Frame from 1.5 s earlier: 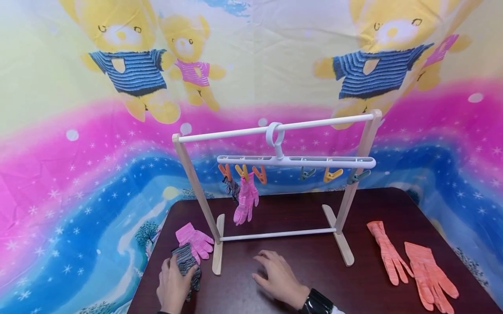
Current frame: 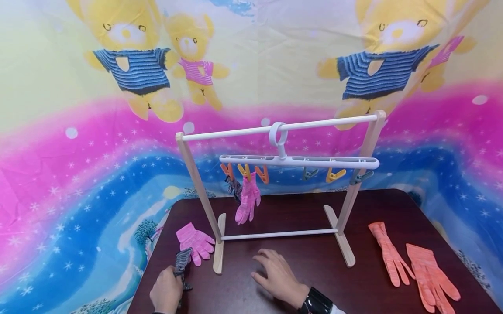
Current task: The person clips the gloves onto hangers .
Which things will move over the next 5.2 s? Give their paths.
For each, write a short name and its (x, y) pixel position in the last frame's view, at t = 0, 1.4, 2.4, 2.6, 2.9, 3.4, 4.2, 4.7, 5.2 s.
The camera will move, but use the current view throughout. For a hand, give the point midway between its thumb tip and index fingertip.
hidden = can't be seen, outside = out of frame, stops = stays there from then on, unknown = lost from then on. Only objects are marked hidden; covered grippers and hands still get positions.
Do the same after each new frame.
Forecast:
gray and black striped glove: (182, 266) (205, 256) (216, 249) (220, 246) (224, 242) (229, 238) (241, 235) (251, 233) (255, 230)
left hand: (178, 277) (204, 265) (217, 255) (220, 252) (225, 247) (230, 242) (242, 239) (253, 236) (258, 232)
right hand: (256, 267) (258, 256) (267, 248) (268, 247) (270, 243) (275, 236) (279, 226) (281, 222) (280, 217)

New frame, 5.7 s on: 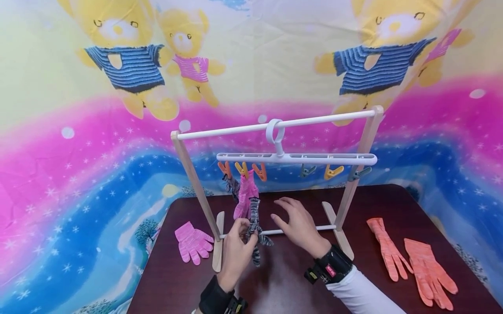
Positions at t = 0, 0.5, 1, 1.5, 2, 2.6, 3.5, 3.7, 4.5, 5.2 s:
gray and black striped glove: (255, 227) (255, 225) (258, 224) (260, 224) (260, 224) (259, 223) (260, 222) (260, 222) (261, 220) (261, 217)
left hand: (257, 229) (258, 228) (261, 227) (262, 227) (262, 227) (262, 227) (262, 226) (262, 226) (262, 224) (262, 221)
right hand: (276, 210) (274, 195) (270, 180) (263, 173) (258, 174) (256, 172) (258, 172) (258, 174) (257, 177) (255, 178)

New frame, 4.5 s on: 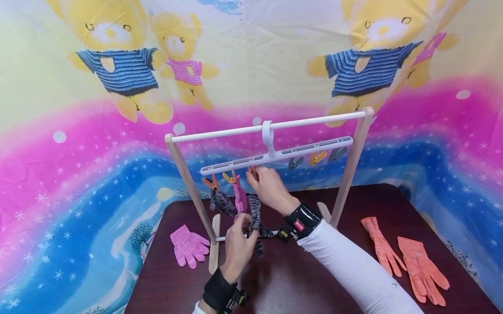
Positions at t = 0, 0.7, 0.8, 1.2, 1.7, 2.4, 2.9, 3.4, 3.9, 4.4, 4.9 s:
gray and black striped glove: (256, 222) (256, 219) (256, 219) (256, 217) (255, 216) stops
left hand: (258, 225) (258, 222) (258, 222) (258, 220) (258, 218) (257, 214) stops
right hand: (252, 178) (250, 179) (250, 179) (250, 180) (248, 181) (248, 182) (248, 182) (249, 183) (247, 184) stops

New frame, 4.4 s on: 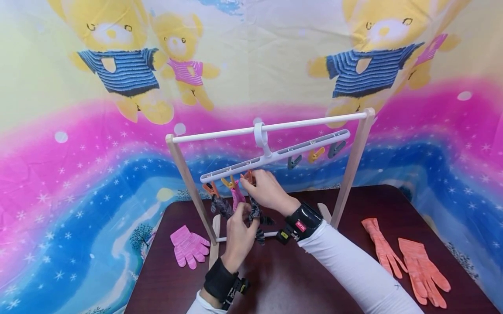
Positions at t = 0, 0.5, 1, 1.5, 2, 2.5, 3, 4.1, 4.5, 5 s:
left hand: (258, 213) (258, 214) (258, 214) (259, 214) (260, 215) (258, 216) (256, 221) (251, 236) (251, 240) (251, 247)
right hand: (247, 185) (245, 186) (244, 186) (244, 186) (245, 187) (246, 181) (257, 179) (277, 202) (280, 212) (282, 227)

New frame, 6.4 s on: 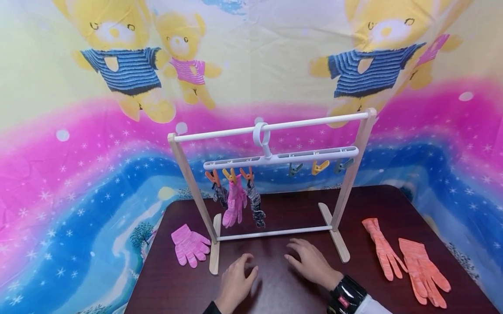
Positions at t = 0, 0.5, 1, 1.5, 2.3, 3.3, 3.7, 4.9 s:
left hand: (258, 264) (262, 268) (268, 269) (278, 266) (293, 268) (309, 276) (314, 277) (321, 278)
right hand: (290, 252) (294, 254) (303, 251) (316, 251) (338, 244) (367, 239) (371, 246) (378, 247)

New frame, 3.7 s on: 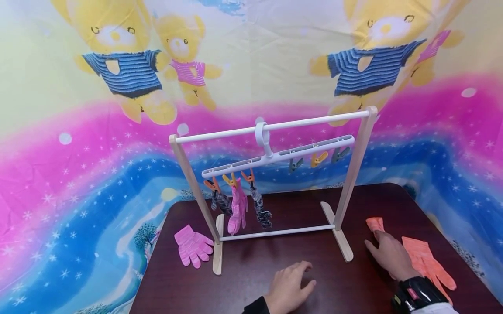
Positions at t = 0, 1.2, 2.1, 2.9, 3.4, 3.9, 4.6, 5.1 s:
orange glove: (384, 240) (381, 250) (380, 246) (376, 243) (372, 242) (366, 241) (355, 237) (348, 231)
left hand: (317, 277) (324, 277) (326, 276) (322, 264) (319, 253) (316, 242) (312, 227) (312, 219)
right hand: (374, 244) (382, 246) (378, 240) (373, 234) (369, 232) (363, 231) (352, 227) (344, 223)

